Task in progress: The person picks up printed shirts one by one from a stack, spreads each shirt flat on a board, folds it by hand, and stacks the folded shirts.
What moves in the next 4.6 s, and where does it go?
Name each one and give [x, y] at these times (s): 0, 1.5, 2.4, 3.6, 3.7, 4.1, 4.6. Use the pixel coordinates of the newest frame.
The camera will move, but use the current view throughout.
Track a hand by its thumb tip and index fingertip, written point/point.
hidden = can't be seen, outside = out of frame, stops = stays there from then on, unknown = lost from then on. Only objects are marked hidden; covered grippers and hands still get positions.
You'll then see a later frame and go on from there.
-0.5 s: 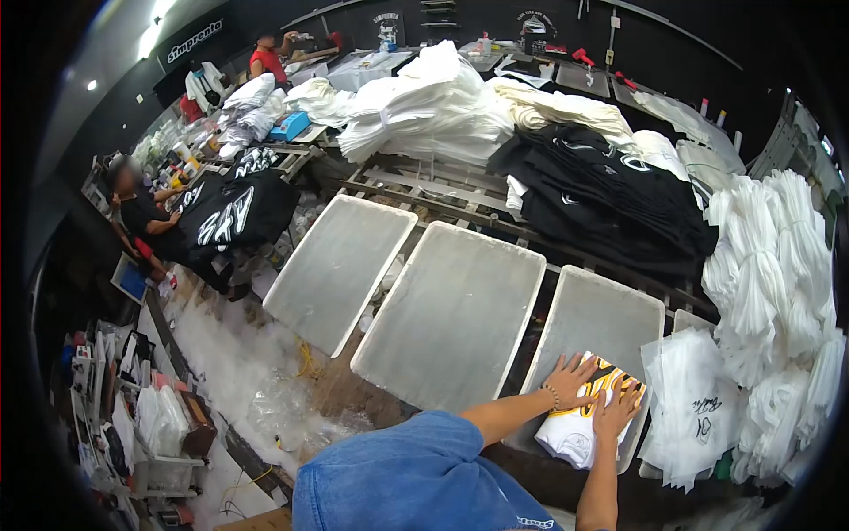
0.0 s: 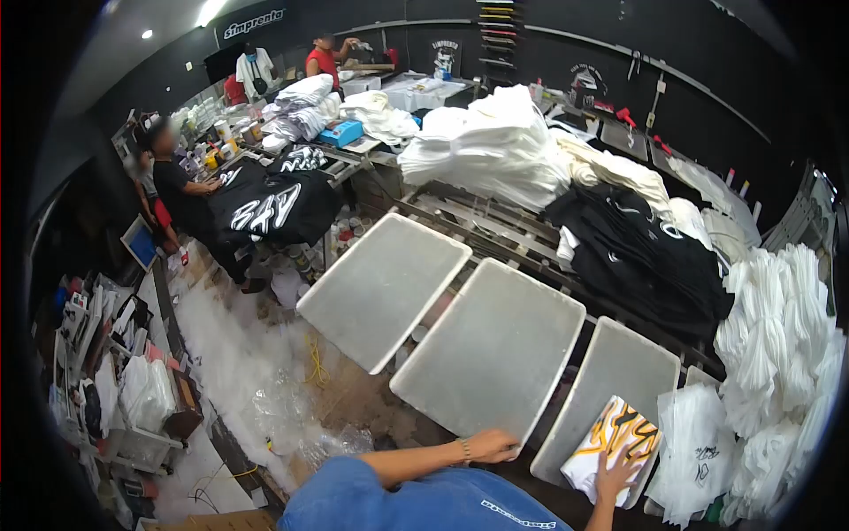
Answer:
left hand: [515, 453]/[518, 442] [290, 405]/[291, 410] [304, 321]/[304, 325] [306, 280]/[312, 281] [318, 290]/[327, 286] [367, 317]/[370, 294] [405, 302]/[396, 288]
right hand: [601, 451]/[628, 444] [416, 360]/[433, 339] [359, 304]/[384, 305] [315, 300]/[347, 299] [314, 309]/[341, 309] [347, 412]/[361, 415] [402, 482]/[414, 484]

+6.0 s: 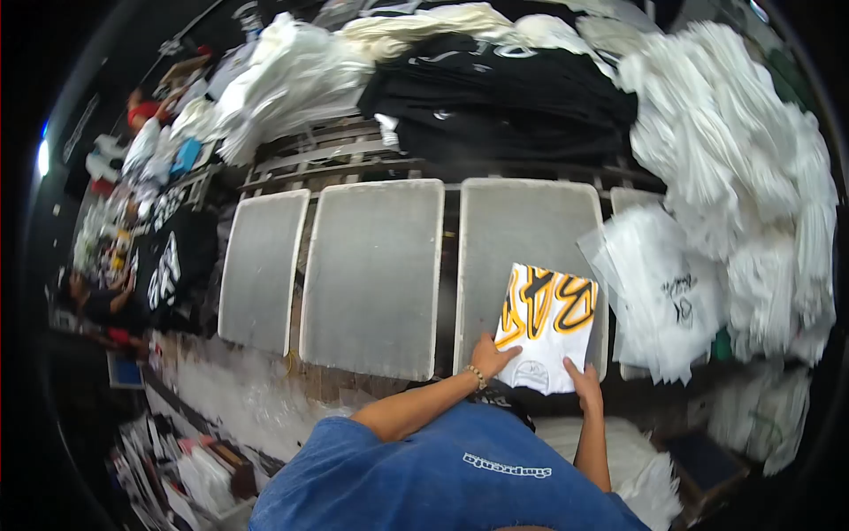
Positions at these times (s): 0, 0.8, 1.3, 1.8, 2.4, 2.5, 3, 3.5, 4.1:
folded white shirt with yellow and black print: [545, 328] [546, 324] [541, 322] [547, 311] [479, 320] [447, 326] [324, 364] [326, 414] [362, 379]
left hand: [518, 345]/[492, 337] [546, 384]/[564, 342] [551, 354]/[561, 337] [570, 336]/[565, 334] [505, 363]/[497, 359] [462, 366]/[454, 362] [343, 386]/[316, 381] [295, 414]/[266, 397] [306, 396]/[310, 383]
right hand: [566, 358]/[572, 358] [576, 353]/[568, 341] [580, 346]/[566, 334] [565, 328]/[543, 325] [457, 312]/[440, 322] [432, 318]/[418, 330] [359, 350]/[359, 363] [353, 366]/[347, 378] [392, 352]/[376, 359]

